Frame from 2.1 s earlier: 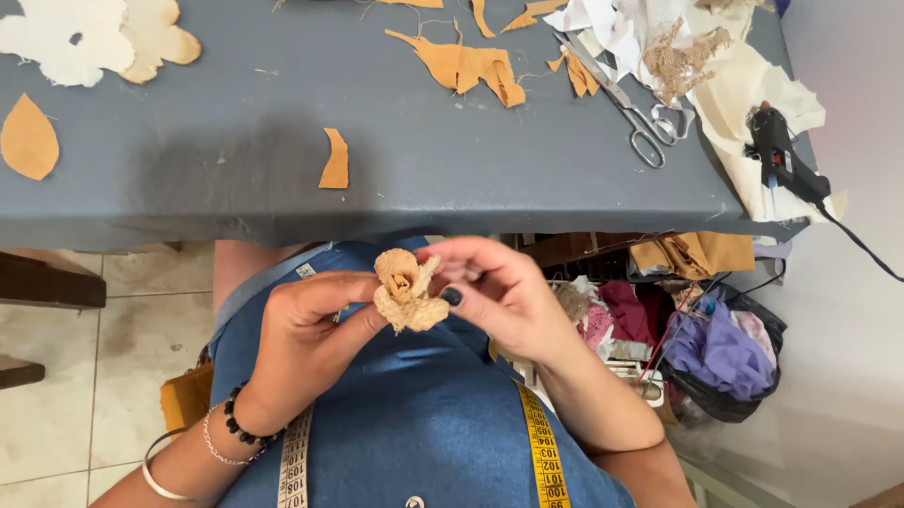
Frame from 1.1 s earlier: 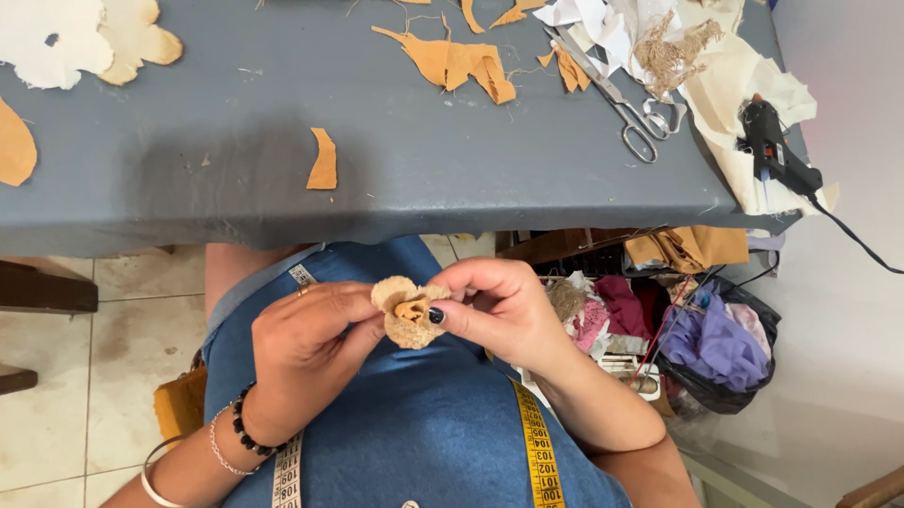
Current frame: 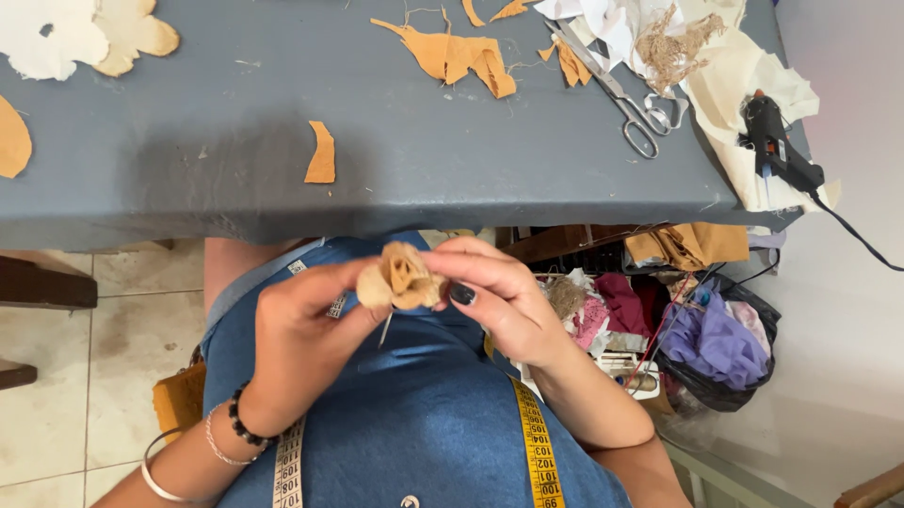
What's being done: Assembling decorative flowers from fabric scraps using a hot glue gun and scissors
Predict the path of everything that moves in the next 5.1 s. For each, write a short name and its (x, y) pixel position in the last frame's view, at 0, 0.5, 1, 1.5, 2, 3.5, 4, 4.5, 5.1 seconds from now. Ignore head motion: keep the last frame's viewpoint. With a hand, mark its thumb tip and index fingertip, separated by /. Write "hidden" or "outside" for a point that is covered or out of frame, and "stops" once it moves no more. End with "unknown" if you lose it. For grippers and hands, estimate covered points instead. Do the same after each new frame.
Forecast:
tan fabric flower on a wooden skewer: (401, 278) (435, 205) (597, 147) (832, 90) (781, 89) (834, 133) (731, 108) (614, 146) (553, 173)
black hot glue gun: (773, 143) (773, 143) (773, 143) (760, 151) outside (869, 236) (779, 124) (788, 143) (788, 143)
left hand: (394, 299)/(388, 268) (445, 230)/(437, 227) (592, 171)/(581, 171) (826, 119)/(809, 114) (773, 118)/(761, 106) (824, 153)/(808, 158) (728, 133)/(710, 137) (632, 178)/(626, 173) (530, 206)/(530, 188)
right hand: (457, 294)/(420, 262) (464, 254)/(480, 195) (648, 189)/(673, 144) (779, 183)/(786, 132) outside (864, 251)/(847, 245) (790, 168)/(820, 104) (633, 181)/(622, 168) (590, 190)/(586, 173)

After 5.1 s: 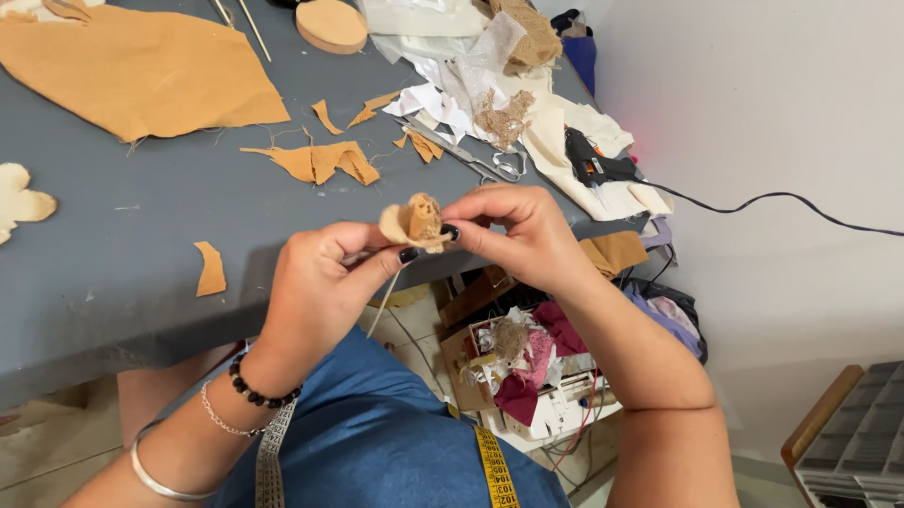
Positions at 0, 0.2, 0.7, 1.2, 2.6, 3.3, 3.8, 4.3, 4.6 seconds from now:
tan fabric flower on a wooden skewer: (417, 224) (419, 236) (417, 248) (410, 257) (431, 249) (342, 268) (356, 295) (366, 369) (353, 387)
left hand: (408, 253)/(405, 240) (407, 261)/(403, 242) (407, 267)/(397, 250) (394, 279)/(353, 258) (145, 460)/(157, 435) (334, 312)/(347, 312) (341, 321)/(346, 317) (321, 362)/(348, 356) (312, 379)/(330, 369)
right hand: (447, 230)/(440, 218) (449, 226)/(437, 221) (443, 231)/(419, 223) (479, 209)/(415, 176) (376, 323)/(352, 301) (364, 332)/(343, 337) (439, 312)/(376, 278) (392, 340)/(375, 330) (395, 367)/(363, 347)

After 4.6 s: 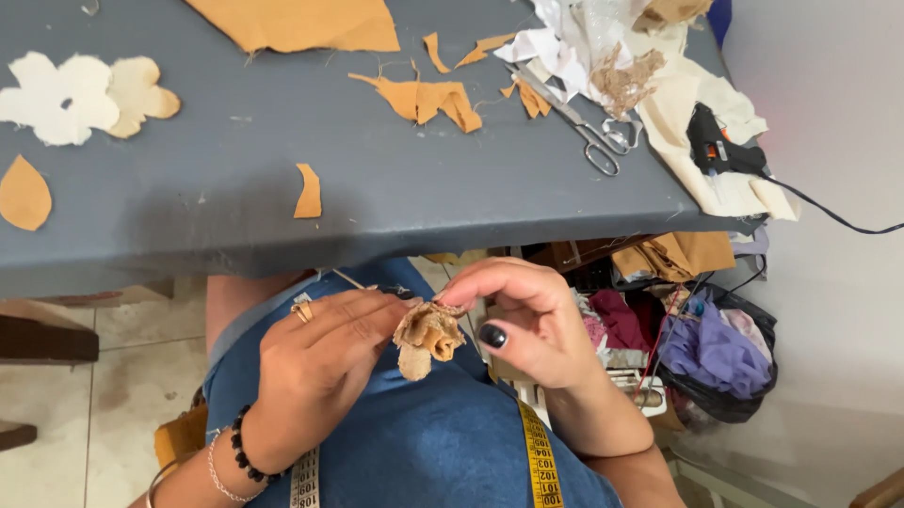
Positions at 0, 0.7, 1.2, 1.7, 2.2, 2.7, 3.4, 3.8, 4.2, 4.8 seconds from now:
tan fabric flower on a wooden skewer: (428, 336) (430, 342) (430, 339) (437, 344) (425, 333) (359, 240) (519, 180) (439, 114) (378, 131) (399, 196)
left hand: (387, 318)/(405, 312) (394, 322)/(409, 313) (399, 326)/(410, 317) (399, 329)/(418, 326) (394, 326)/(405, 322) (386, 285)/(385, 272) (386, 299)/(372, 289) (394, 317)/(411, 313) (396, 321)/(397, 313) (364, 298)/(372, 287)
right hand: (478, 326)/(444, 298) (447, 324)/(440, 290) (460, 336)/(457, 279) (448, 322)/(473, 296) (462, 327)/(462, 277) (414, 332)/(430, 305) (478, 281)/(478, 267) (525, 187)/(513, 176) (476, 138)/(469, 128) (448, 200)/(441, 180)

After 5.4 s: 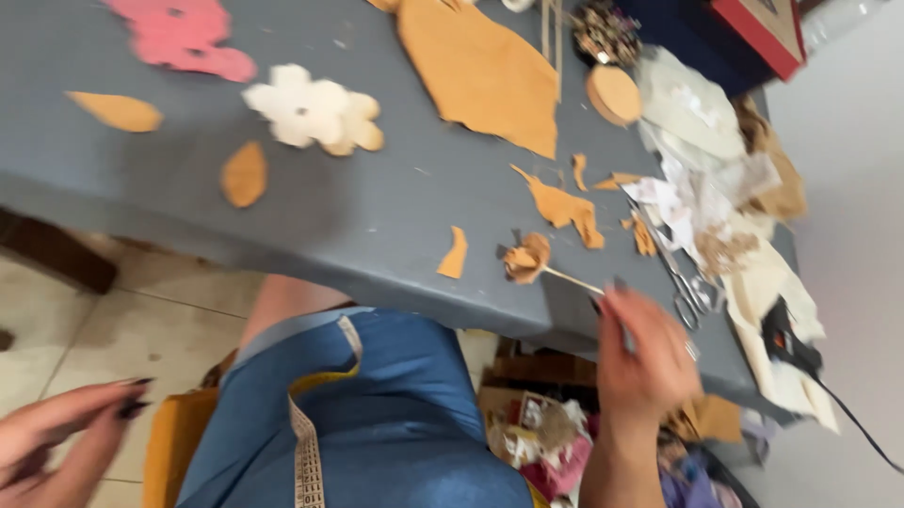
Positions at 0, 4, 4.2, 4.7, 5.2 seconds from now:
tan fabric flower on a wooden skewer: (527, 258) (762, 274) (807, 270) (727, 109) (781, 113)
beige flower-shaped fabric cutout: hidden hidden (575, 156) (643, 173) (541, 147)
small pink fabric flower cutout: hidden hidden (536, 208) (600, 215) (618, 234)
right hand: (593, 305)/(598, 300) (733, 298)/(733, 290) (764, 296)/(765, 285) (650, 221)/(650, 191) (737, 231)/(725, 193)

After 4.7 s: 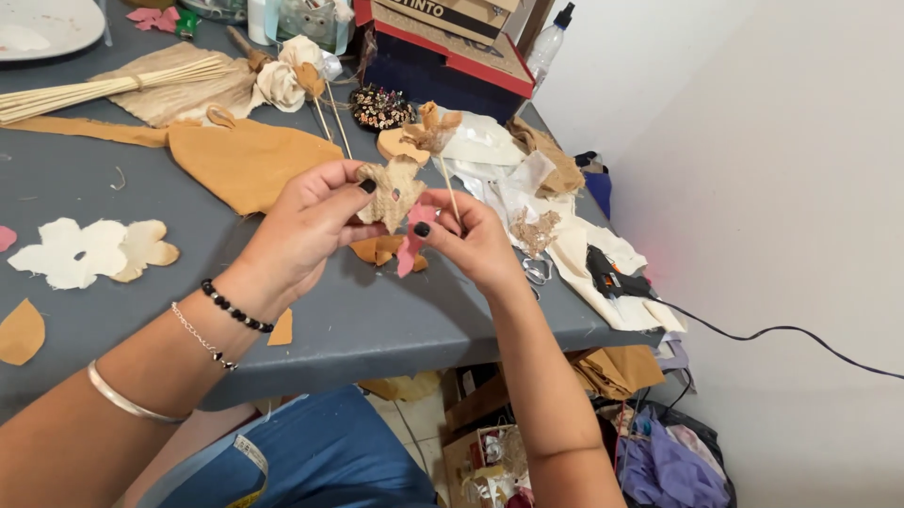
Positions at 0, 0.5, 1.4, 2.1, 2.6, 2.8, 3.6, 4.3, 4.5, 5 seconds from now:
tan fabric flower on a wooden skewer: (432, 131) (457, 124) (524, 264) (700, 339) (739, 398) (743, 386) (683, 384) (556, 247) (390, 247) (365, 224)
silver metal scissors: (528, 265) (528, 265) (528, 265) (528, 265) (528, 265) (528, 265) (528, 265) (528, 265) (528, 265) (510, 255)
beige flower-shaped fabric cutout: (391, 193) (301, 202) (505, 333) (405, 324) (432, 373) (426, 376) (432, 391) (396, 419) (416, 430) (472, 344)
small pink fabric flower cutout: (415, 237) (434, 245) stops
left hand: (371, 191)/(384, 187) (279, 210)/(296, 200) (483, 323)/(513, 312) (382, 334)/(407, 311) (414, 381)/(442, 355) (409, 384)/(436, 360) (413, 396)/(442, 381) (376, 424)/(396, 405) (404, 437)/(422, 420) (454, 344)/(467, 335)
right hand: (423, 225)/(421, 204) (476, 208)/(463, 186) (518, 327)/(509, 310) (601, 369)/(600, 361) (603, 396)/(620, 389) (619, 376)/(628, 371) (544, 382)/(551, 385) (563, 308)/(549, 291) (459, 274)/(446, 267) (533, 287)/(517, 257)

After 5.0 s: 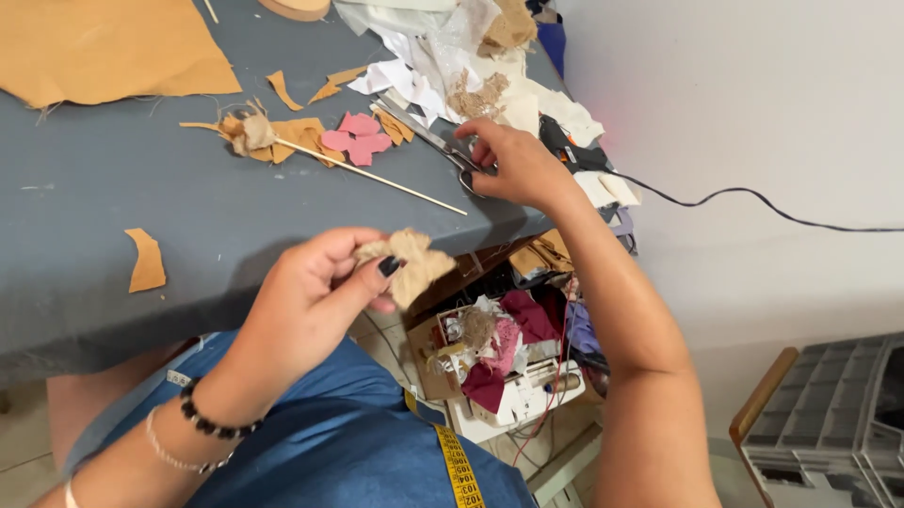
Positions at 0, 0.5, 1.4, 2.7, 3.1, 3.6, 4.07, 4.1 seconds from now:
tan fabric flower on a wooden skewer: (250, 131) (250, 131) (250, 131) (250, 131) (250, 131) (246, 124) outside outside
silver metal scissors: (445, 148) (489, 137) (408, 245) (423, 239) (487, 169) hidden hidden hidden
beige flower-shaped fabric cutout: (407, 265) (370, 219) (377, 179) (366, 170) (214, 166) (294, 217) hidden hidden
left hand: (384, 269)/(400, 255) (361, 237)/(365, 213) (367, 203)/(349, 151) (358, 190)/(341, 149) (220, 192)/(244, 171) (270, 218)/(278, 188) (376, 210)/(374, 146) (378, 205)/(368, 145)
right hand: (480, 179)/(460, 143) (524, 154)/(519, 138) (409, 304)/(426, 290) (432, 301)/(450, 287) (504, 202)/(516, 186) (404, 145)/(384, 121) (404, 101)/(396, 92) (414, 89)/(407, 79)

